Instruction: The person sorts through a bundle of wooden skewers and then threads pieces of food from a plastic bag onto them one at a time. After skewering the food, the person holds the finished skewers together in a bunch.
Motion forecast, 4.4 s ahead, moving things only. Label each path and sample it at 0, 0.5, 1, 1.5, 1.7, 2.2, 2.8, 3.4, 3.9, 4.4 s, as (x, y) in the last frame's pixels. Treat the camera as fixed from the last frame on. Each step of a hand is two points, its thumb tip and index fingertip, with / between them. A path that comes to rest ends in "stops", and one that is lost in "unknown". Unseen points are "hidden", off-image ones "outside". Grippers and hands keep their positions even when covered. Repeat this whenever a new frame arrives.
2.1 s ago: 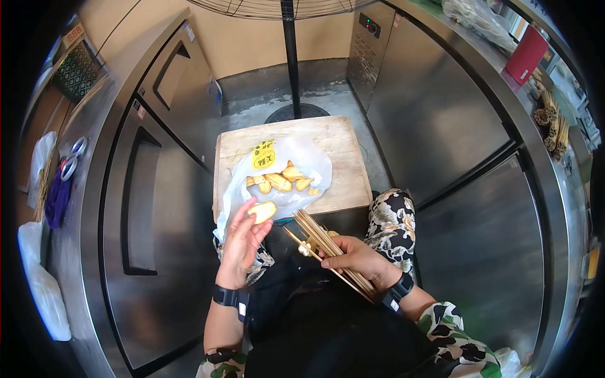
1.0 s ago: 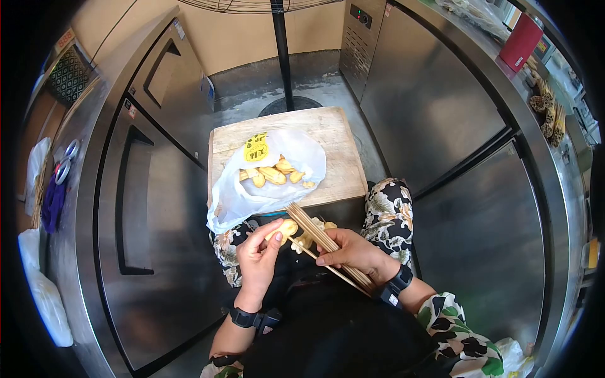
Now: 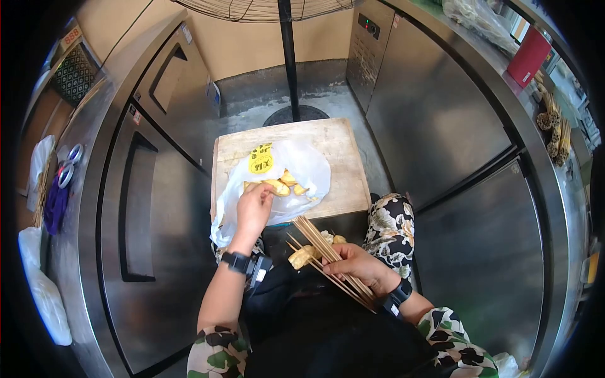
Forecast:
yellow fried tofu piece: hidden hidden (269, 228) (276, 235) (278, 240) (308, 252) (307, 253) (307, 256) hidden hidden
yellow fried tofu piece: hidden hidden (267, 199) (267, 199) (267, 199) (267, 199) (271, 198) (279, 228) (299, 244) (308, 245)
left hand: (271, 197)/(270, 189) (272, 180)/(267, 169) (261, 228)/(269, 221) (274, 240)/(273, 226) (281, 248)/(279, 232) (295, 238)/(295, 229) (264, 202)/(264, 195) (278, 238)/(276, 222) (299, 253)/(296, 239) (276, 195)/(282, 185)
right hand: (324, 270)/(324, 265) (326, 265)/(326, 261) (320, 271)/(321, 265) (318, 274)/(321, 268) (318, 275)/(321, 268) (323, 265)/(324, 259) (325, 266)/(321, 258) (320, 272)/(318, 262) (320, 270)/(319, 260) (332, 257)/(330, 250)

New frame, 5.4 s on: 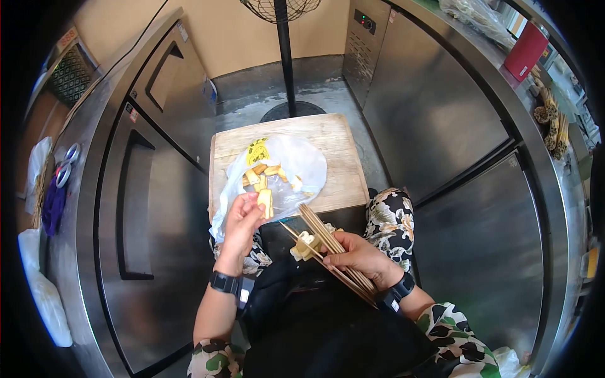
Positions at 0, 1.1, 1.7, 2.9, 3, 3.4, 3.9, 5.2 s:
yellow fried tofu piece: (265, 203) (310, 255) (308, 249) (307, 256) (306, 256) (309, 254) (310, 252) hidden
yellow fried tofu piece: hidden hidden (259, 180) (271, 213) (270, 213) (273, 219) (285, 226) (303, 247)
left hand: (262, 205)/(260, 199) (305, 260)/(303, 249) (266, 192)/(261, 186) (272, 223)/(264, 204) (268, 224)/(261, 206) (274, 228)/(266, 208) (285, 234)/(285, 218) (251, 196)/(255, 183)

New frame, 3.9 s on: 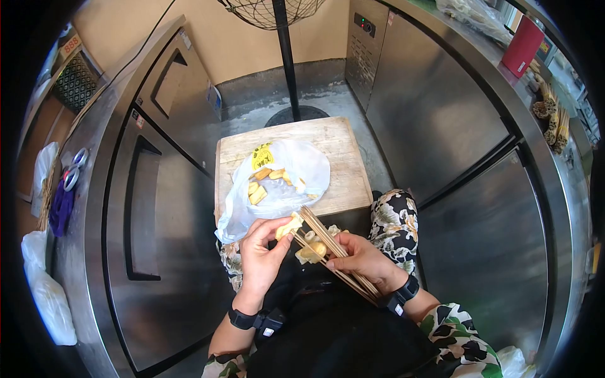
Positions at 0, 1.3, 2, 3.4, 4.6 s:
yellow fried tofu piece: (289, 227) (307, 248) (311, 251) hidden hidden
yellow fried tofu piece: (258, 196) (261, 198) (282, 217) (309, 249) (305, 256)
yellow fried tofu piece: (253, 188) (253, 188) (253, 188) hidden (286, 225)
left hand: (289, 235)/(288, 219) (255, 198)/(259, 186) (272, 217)/(277, 206) (267, 193)/(268, 187) (286, 230)/(286, 215)

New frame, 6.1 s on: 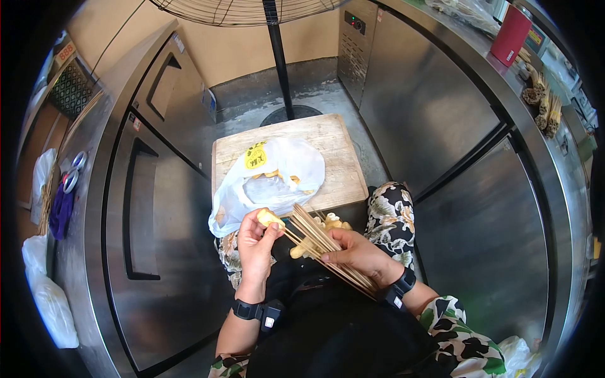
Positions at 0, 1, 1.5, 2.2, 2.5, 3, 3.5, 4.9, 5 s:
bundle of wooden skewers: (331, 249) (331, 248) (335, 245) (338, 239) (333, 244) (332, 251) (332, 251) (336, 239) (336, 241)
yellow fried tofu piece: (270, 219) (275, 223) (308, 238) (309, 234) (304, 240) hidden hidden hidden hidden
yellow fried tofu piece: hidden hidden hidden hidden (276, 196) (272, 225) (282, 237) (309, 240) (309, 241)
left hand: (275, 223)/(267, 211) (280, 231)/(272, 211) (306, 243)/(302, 230) (291, 182)/(287, 170) (276, 202)/(275, 193) (276, 235)/(269, 217) (282, 246)/(279, 229) (293, 189)/(291, 179) (295, 194)/(293, 183)
right hand: (321, 258)/(319, 248) (320, 260)/(318, 250) (323, 253)/(321, 242) (334, 246)/(325, 236) (328, 254)/(319, 242) (322, 264)/(320, 253) (322, 268)/(320, 255) (329, 249)/(325, 241) (329, 250)/(323, 243)

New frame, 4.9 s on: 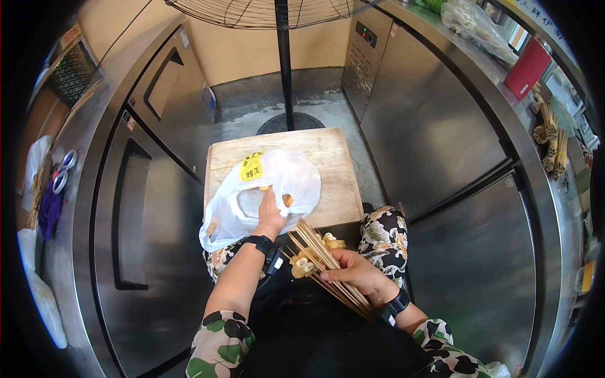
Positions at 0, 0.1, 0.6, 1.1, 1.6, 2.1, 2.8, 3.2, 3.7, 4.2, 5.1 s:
bundle of wooden skewers: (330, 266) (330, 269) (326, 278) (322, 279) (322, 278) (331, 272) (328, 273) (325, 276) (327, 275) (342, 263) (326, 273)
yellow fried tofu piece: (302, 266) (302, 267) (297, 274) (294, 275) (294, 275) hidden hidden hidden hidden hidden hidden
yellow fried tofu piece: hidden hidden (271, 208) (261, 245) (271, 256) (305, 265) (301, 267) (298, 271) hidden hidden hidden
yellow fried tofu piece: hidden hidden hidden hidden hidden hidden (269, 229) (270, 240) (290, 260) (310, 254) (292, 267)
left hand: (288, 204)/(286, 194) (289, 210)/(289, 198) (274, 212)/(267, 209) (254, 253)/(255, 235) (267, 267)/(266, 249) (273, 220)/(273, 214) (267, 233)/(267, 221) (271, 251)/(265, 229) (288, 267)/(289, 250) (303, 209)/(301, 198) (253, 230)/(255, 220)
right hand: (322, 276)/(318, 267) (321, 277)/(316, 269) (317, 287)/(316, 280) (311, 289)/(311, 281) (310, 290)/(311, 281) (320, 278)/(320, 269) (318, 279)/(313, 268) (313, 289)/(312, 277) (313, 285)/(315, 275) (340, 268)/(337, 263) (319, 280)/(313, 268)

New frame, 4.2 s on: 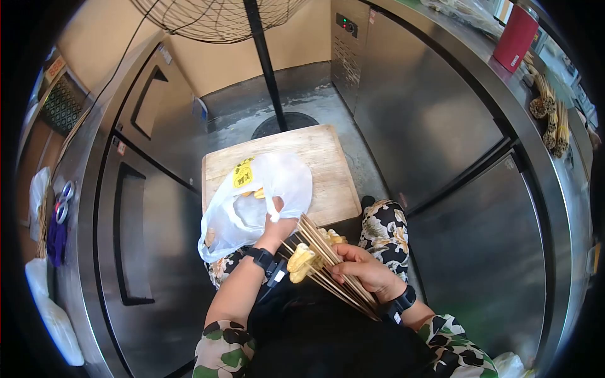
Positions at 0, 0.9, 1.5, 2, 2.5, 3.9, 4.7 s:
bundle of wooden skewers: (335, 265) (321, 276) (320, 280) (323, 278) (334, 268) (319, 279) (318, 282)
yellow fried tofu piece: (301, 258) (286, 272) (282, 275) hidden hidden hidden hidden
yellow fried tofu piece: hidden (249, 227) (260, 247) (290, 273) (307, 263) (289, 280) (288, 282)
yellow fried tofu piece: hidden hidden hidden hidden hidden (252, 228) (255, 244)
left hand: (297, 211)/(294, 200) (248, 238)/(249, 228) (259, 262)/(253, 236) (282, 283)/(285, 263) (285, 207)/(282, 196) (252, 236)/(253, 219) (262, 256)/(254, 232)
right hand: (332, 270)/(330, 265) (314, 283)/(307, 272) (308, 291)/(305, 278) (311, 290)/(307, 274) (335, 270)/(326, 266) (313, 283)/(306, 279) (310, 289)/(303, 283)

